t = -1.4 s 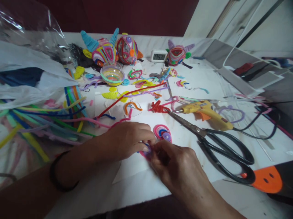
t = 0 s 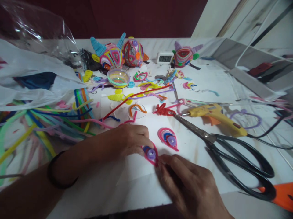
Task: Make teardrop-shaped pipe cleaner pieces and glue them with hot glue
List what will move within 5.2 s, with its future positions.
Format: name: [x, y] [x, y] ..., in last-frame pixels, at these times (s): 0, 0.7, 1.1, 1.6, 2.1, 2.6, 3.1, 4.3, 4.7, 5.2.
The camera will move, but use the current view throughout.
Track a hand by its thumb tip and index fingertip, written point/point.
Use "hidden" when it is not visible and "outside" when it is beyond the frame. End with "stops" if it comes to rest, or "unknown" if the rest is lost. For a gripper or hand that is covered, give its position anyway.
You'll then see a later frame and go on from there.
left hand: [149, 151]/[154, 154] [152, 145]/[146, 152] [149, 145]/[144, 150] [146, 144]/[143, 149] [145, 146]/[143, 150] [146, 147]/[148, 147] [146, 153]/[153, 151] [145, 152]/[147, 154] [144, 150]/[146, 155] [143, 150]/[145, 154]
right hand: [162, 170]/[156, 163] [163, 172]/[158, 166] [162, 172]/[157, 168] [162, 171]/[156, 166] [166, 158]/[157, 149] [162, 157]/[157, 151] [161, 159]/[156, 151] [160, 165]/[162, 174] [163, 168]/[163, 177] [163, 160]/[166, 173]

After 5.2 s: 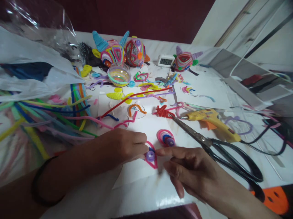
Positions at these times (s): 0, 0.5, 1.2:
right hand: [163, 163]/[165, 177] [162, 164]/[164, 181] [162, 173]/[160, 179]

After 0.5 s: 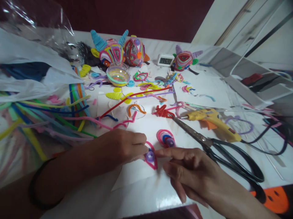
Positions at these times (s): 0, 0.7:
right hand: [162, 165]/[164, 182] [161, 174]/[160, 180]

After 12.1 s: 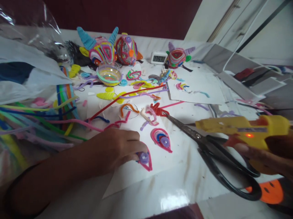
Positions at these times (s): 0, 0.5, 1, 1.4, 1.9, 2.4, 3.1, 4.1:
yellow hot glue gun: hidden [228, 124] [216, 126] stops
left hand: [139, 154]/[146, 155] [139, 152]/[144, 158] [138, 155]/[142, 159] [138, 157]/[143, 159] [138, 156]/[148, 157] [139, 154]/[148, 156] [138, 154]/[139, 156] [138, 155]/[138, 156]

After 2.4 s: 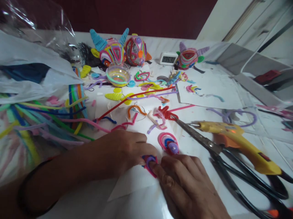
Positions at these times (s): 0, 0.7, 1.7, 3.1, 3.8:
left hand: [146, 159]/[155, 161] [145, 158]/[145, 160] [145, 160]/[145, 161] stops
right hand: [160, 177]/[150, 162] [164, 176]/[152, 164] [162, 183]/[149, 172] unknown

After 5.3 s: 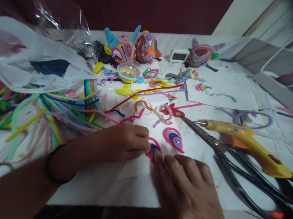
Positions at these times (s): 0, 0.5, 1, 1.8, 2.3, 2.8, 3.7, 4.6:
left hand: [147, 150]/[145, 156] [146, 152]/[146, 160] [147, 152]/[142, 159] [145, 158]/[139, 163] [145, 157]/[140, 160] [148, 150]/[145, 155] [149, 149]/[154, 148] [149, 149]/[153, 150]
right hand: [160, 175]/[153, 158] [164, 175]/[156, 155] [161, 173]/[154, 155] [161, 172]/[153, 161] [160, 175]/[150, 163] [160, 175]/[149, 165] [159, 175]/[148, 165] [157, 177]/[148, 163]

